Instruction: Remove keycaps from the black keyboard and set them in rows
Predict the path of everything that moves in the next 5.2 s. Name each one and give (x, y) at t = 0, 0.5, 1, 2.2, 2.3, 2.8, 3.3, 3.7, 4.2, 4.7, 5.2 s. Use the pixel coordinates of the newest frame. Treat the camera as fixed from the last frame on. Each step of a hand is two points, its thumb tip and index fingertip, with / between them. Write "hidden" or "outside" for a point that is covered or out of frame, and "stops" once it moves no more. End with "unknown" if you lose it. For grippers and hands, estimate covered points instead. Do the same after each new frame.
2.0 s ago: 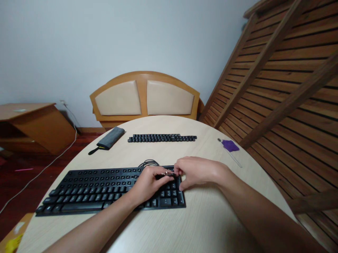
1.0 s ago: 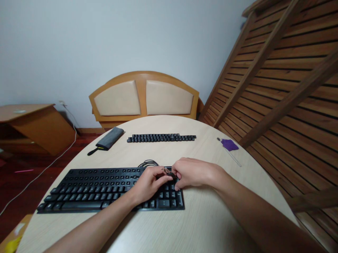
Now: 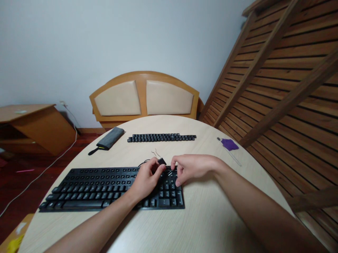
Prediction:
black keyboard: (117, 188) (117, 188) (117, 188) (117, 188) (117, 188) (117, 188) (117, 188) (116, 188) (127, 186) (170, 182) (183, 180)
black wire keycap puller: (162, 162) (163, 163) (163, 163) (163, 163) (163, 163) (163, 162) (166, 164) (163, 161) (139, 164) (129, 155) (132, 157)
long black keycap: (176, 164) (197, 142) stops
left hand: (165, 165)/(162, 171) (166, 166)/(164, 171) (166, 167)/(164, 171) (166, 166)/(164, 171) (166, 166)/(164, 171) (166, 166)/(164, 171) (168, 168)/(167, 175) (165, 165)/(164, 172) (142, 167)/(139, 174) (134, 157)/(132, 165) (136, 160)/(136, 167)
right hand: (177, 190)/(170, 173) (197, 139)/(195, 139) (200, 138)/(200, 139) (198, 138)/(199, 139) (198, 138)/(199, 139) (199, 133)/(198, 134) (177, 167)/(172, 168) (172, 178)/(165, 174) (178, 169)/(170, 165) (201, 163)/(194, 160) (214, 163)/(206, 162)

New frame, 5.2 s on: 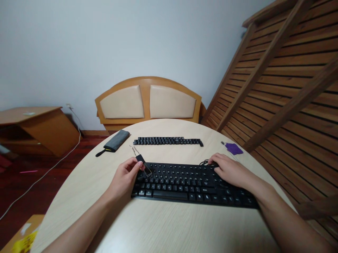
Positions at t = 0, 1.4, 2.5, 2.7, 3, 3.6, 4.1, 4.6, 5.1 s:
black keyboard: (189, 183) (198, 182) stops
black wire keycap puller: (140, 159) (146, 161) (144, 169) (142, 170) (143, 169) (144, 166) (155, 154) stops
wide black keycap: hidden hidden hidden hidden hidden (137, 172) (137, 172) (135, 155) (134, 146)
left hand: (144, 162)/(143, 169) (138, 182)/(137, 179) (139, 181)/(138, 177) (140, 181)/(137, 179) (140, 180)/(139, 180) (140, 177)/(141, 175) (141, 178)/(141, 174) (135, 157)/(135, 156) (134, 146)/(133, 145)
right hand: (219, 167)/(211, 166) (143, 163)/(144, 162) (138, 171)/(132, 172) (139, 173)/(132, 175) (139, 172)/(135, 176) (141, 168)/(137, 172) (150, 155)/(150, 157) stops

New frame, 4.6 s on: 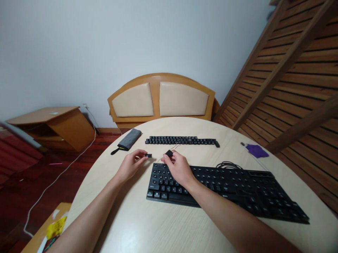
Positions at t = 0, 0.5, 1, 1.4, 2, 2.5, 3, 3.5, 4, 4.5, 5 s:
black wire keycap puller: (169, 154) (168, 155) (167, 155) (167, 156) (165, 157) (164, 162) (166, 164) (164, 166) (163, 168) (162, 168) (163, 165)
wide black keycap: (149, 155) (147, 146) stops
left hand: (148, 157)/(147, 155) (146, 145)/(145, 144) (146, 146)/(145, 143) (146, 146)/(144, 144) (157, 158)/(158, 157) (159, 168)/(162, 165) (157, 177)/(162, 168) (159, 183)/(163, 171) (160, 182)/(161, 175) stops
right hand: (164, 155)/(164, 158) (163, 157)/(163, 159) (162, 158)/(162, 160) (162, 159)/(162, 161) (162, 161)/(160, 161) (162, 167)/(158, 166) (162, 167)/(157, 164) (162, 170)/(155, 167) (161, 172)/(157, 172) (160, 174)/(161, 177) (163, 169)/(162, 174)

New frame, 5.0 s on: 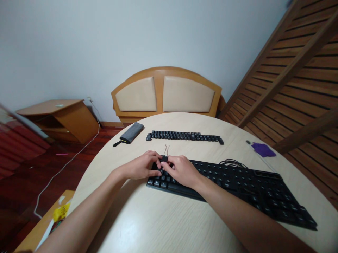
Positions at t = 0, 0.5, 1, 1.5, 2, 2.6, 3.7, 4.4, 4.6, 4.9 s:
black wire keycap puller: (164, 160) (167, 155) (172, 149) (174, 147) (174, 147) (174, 148) (172, 149) stops
small black keycap: hidden (163, 167) (165, 158) (167, 159) (168, 159) (158, 141) (152, 139) stops
left hand: (161, 174)/(161, 170) (162, 171)/(162, 168) (165, 161)/(163, 155) (165, 161)/(168, 158) (166, 163)/(170, 159) (158, 144)/(159, 141) (153, 141)/(153, 138) (152, 140)/(152, 138) (152, 141)/(153, 137) (162, 146)/(161, 148)
right hand: (164, 164)/(163, 168) (164, 160)/(163, 165) (169, 151)/(167, 156) (169, 150)/(167, 154) (170, 151)/(169, 155) (169, 150)/(169, 156) (168, 152)/(168, 158) stops

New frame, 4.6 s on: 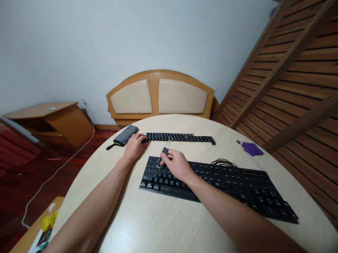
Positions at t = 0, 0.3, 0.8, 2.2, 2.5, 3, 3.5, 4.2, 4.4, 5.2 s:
black wire keycap puller: (165, 150) (164, 153) (163, 155) (162, 163) (162, 165) (162, 161) (163, 160) (169, 151) (169, 150) (170, 148)
left hand: (147, 143)/(148, 139) (155, 148)/(155, 150) (154, 162)/(158, 159) (154, 164)/(160, 161) (154, 164)/(160, 161) (153, 172)/(157, 167) (159, 178)/(159, 169) (162, 164)/(161, 160) (163, 164)/(160, 161) (162, 161)/(162, 159)
right hand: (161, 154)/(161, 159) (161, 155)/(160, 158) (160, 158)/(159, 160) (160, 167)/(160, 170) (160, 169)/(160, 170) (160, 164)/(163, 170) (160, 164)/(161, 168) (164, 153)/(163, 158) (165, 153)/(164, 158) (166, 151)/(165, 157)

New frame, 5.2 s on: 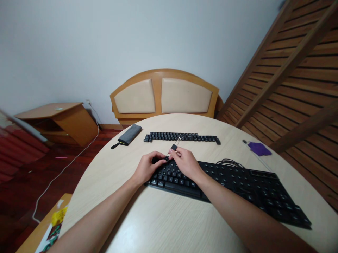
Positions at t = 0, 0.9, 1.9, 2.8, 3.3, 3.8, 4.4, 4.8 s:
black wire keycap puller: (174, 148) (175, 148) (174, 149) (173, 149) (173, 146) (176, 158) (173, 165) (173, 165)
small black keycap: (167, 159) (169, 161) (156, 141) (153, 140) stops
left hand: (166, 161)/(166, 158) (167, 164)/(171, 161) (155, 142)/(157, 141) (152, 142)/(154, 140) (156, 144)/(160, 141) (162, 166)/(169, 163) (164, 166)/(169, 166) (164, 166)/(169, 166)
right hand: (170, 150)/(169, 157) (170, 151)/(170, 158) (169, 152)/(169, 159) (169, 152)/(168, 159) (169, 150)/(169, 156) (173, 161)/(171, 164) (169, 168)/(169, 173) (170, 168)/(171, 174)

